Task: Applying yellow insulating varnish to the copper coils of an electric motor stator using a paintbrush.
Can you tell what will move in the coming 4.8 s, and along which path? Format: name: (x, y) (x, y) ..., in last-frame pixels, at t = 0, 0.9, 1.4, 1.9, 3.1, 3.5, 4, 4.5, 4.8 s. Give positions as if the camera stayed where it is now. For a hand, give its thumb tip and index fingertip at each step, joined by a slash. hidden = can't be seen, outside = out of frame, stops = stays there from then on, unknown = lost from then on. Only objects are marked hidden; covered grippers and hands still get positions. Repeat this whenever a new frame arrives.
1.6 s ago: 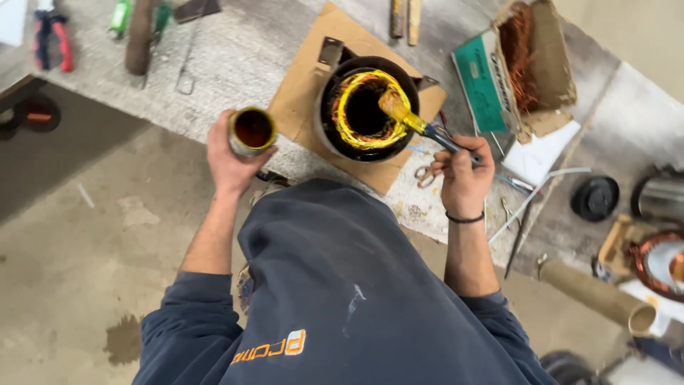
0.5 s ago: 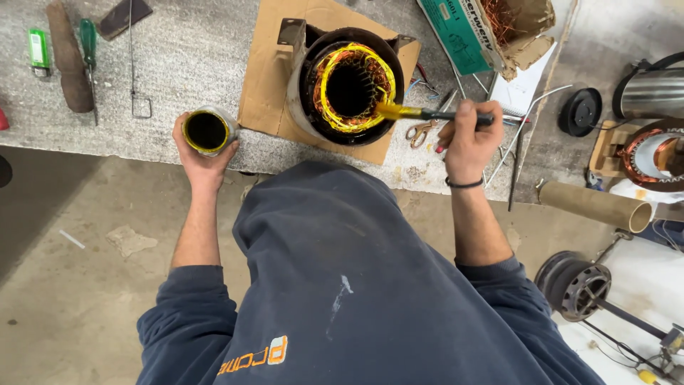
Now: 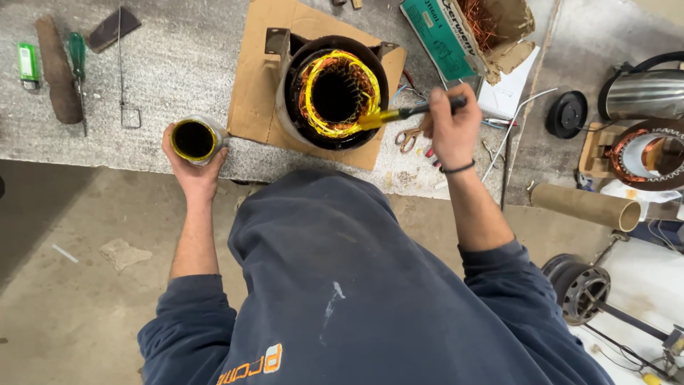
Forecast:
silver metal varnish can: (198, 139) (200, 141) (203, 144) (204, 141) (208, 140) (206, 141) (207, 142) (208, 141) (221, 142)
black-handled paintbrush: (408, 112) (402, 57) (405, 42) (402, 59) (375, 84) (370, 84) (348, 75) (326, 62) hidden
left hand: (227, 151)/(172, 126) (229, 153)/(179, 129) (232, 155)/(182, 132) (232, 153)/(182, 128) (233, 153)/(183, 127) (234, 154)/(185, 126) (233, 154)/(183, 127) (228, 155)/(183, 129) (231, 161)/(192, 129)
right hand: (440, 90)/(446, 101) (419, 37)/(431, 48) (431, 10)/(440, 27) (422, 41)/(434, 49) (376, 57)/(391, 59) (361, 65)/(379, 62) (328, 64)/(343, 51) (313, 58)/(328, 45) (324, 78)/(341, 69)

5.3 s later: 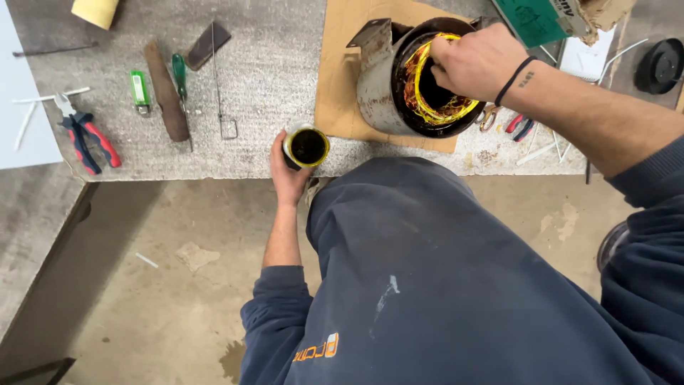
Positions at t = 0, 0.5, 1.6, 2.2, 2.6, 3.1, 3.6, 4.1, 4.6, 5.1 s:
silver metal varnish can: (306, 148) (314, 139) (375, 149) (384, 150) (381, 169) stops
black-handled paintbrush: hidden hidden (544, 84) (552, 101) (521, 130) (524, 97) (526, 113) (548, 114) (532, 97) (492, 119)
left hand: (314, 162)/(284, 132) (311, 160)/(283, 129) (319, 168)/(285, 131) (322, 167)/(302, 148) (330, 182)/(285, 166) (354, 197)/(320, 181) (360, 203)/(334, 188) (349, 197)/(329, 182) (328, 188)/(313, 175) (297, 171)/(273, 148)
right hand: (435, 69)/(453, 59) (432, 88)/(448, 75) (557, 71)/(570, 74) (595, 96)/(591, 104) (538, 133)/(543, 137) (557, 85)/(559, 89) (541, 101)/(554, 99) (565, 101)/(575, 103) (560, 75)/(567, 85) (497, 115)/(509, 115)

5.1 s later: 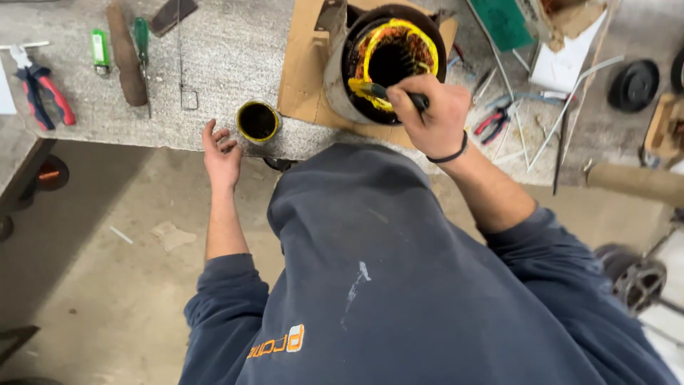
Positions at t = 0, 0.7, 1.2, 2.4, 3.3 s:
black-handled paintbrush: (385, 93) (463, 116) (431, 121) (429, 95) (386, 20)
left hand: (239, 146)/(212, 121) (230, 126)/(223, 115) (228, 124)/(221, 113) (236, 130)/(229, 122) (234, 129)/(228, 122)
right hand: (390, 89)/(401, 89) (468, 123)/(480, 129) (431, 125)/(439, 129) (420, 81)/(432, 78) (372, 21)/(384, 2)

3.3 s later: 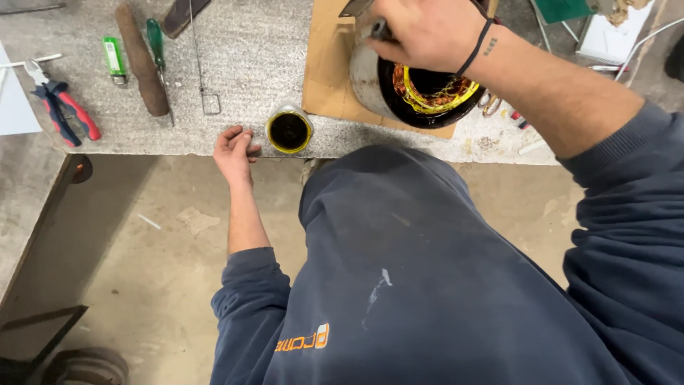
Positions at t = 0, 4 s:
black-handled paintbrush: (383, 32) outside
left hand: (245, 136)/(239, 129) (265, 127)/(260, 125)
right hand: (368, 35)/(379, 12) outside

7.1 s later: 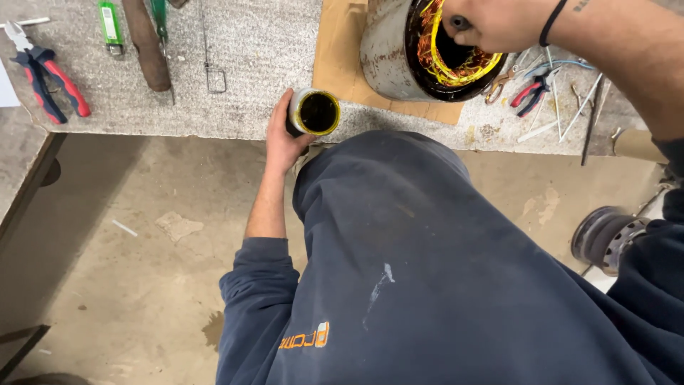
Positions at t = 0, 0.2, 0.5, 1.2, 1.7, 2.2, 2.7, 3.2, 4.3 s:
silver metal varnish can: (312, 112) (313, 111) (313, 113) (360, 102) (367, 94) (388, 88) (297, 76) (209, 114) (234, 100)
black-handled paintbrush: (460, 24) (460, 26) (509, 9) (419, 118) (430, 105) (473, 99) (558, 56) (480, 63) (455, 43)
left hand: (317, 136)/(291, 90) (318, 136)/(292, 88) (325, 134)/(290, 90) (370, 112)/(353, 68) (369, 106)/(357, 63) (392, 101)/(379, 53) (322, 99)/(274, 57) (242, 120)/(184, 111) (260, 108)/(207, 99)
right hand: (458, 42)/(461, 33) (452, 37)/(452, 22) (524, 30)/(531, 15) (415, 131)/(423, 111) (441, 118)/(449, 104) (502, 103)/(493, 98) (597, 59)/(593, 62) (481, 73)/(489, 65) (444, 20)/(465, 38)

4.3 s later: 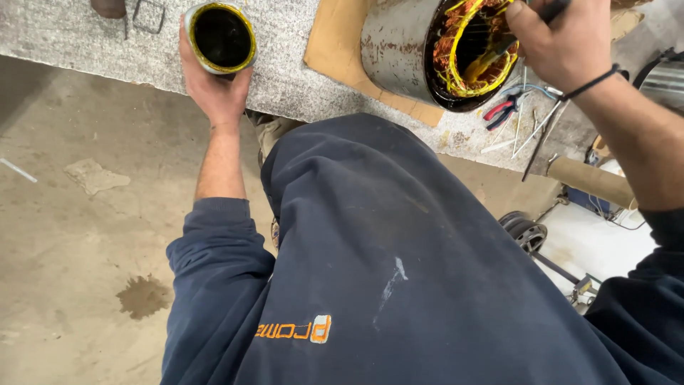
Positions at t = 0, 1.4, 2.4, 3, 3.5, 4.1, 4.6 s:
silver metal varnish can: (219, 38) (215, 32) (196, 19) (268, 57) (407, 94) (429, 96) (436, 91)
black-handled paintbrush: (516, 35) (504, 44) (515, 47) (506, 126) (463, 141) (463, 145) (464, 139)
left hand: (252, 57)/(184, 25) (252, 53)/(188, 22) (240, 45)/(188, 14) (291, 83)/(248, 6) (398, 115)/(416, 57) (419, 109)/(443, 54) (424, 106)/(456, 46)
right hand: (516, 7)/(526, 32) (508, 71)/(506, 71) (495, 58)/(513, 77) (527, 150)/(525, 137) (450, 156)/(472, 138) (461, 167)/(481, 146) (452, 165)/(478, 133)

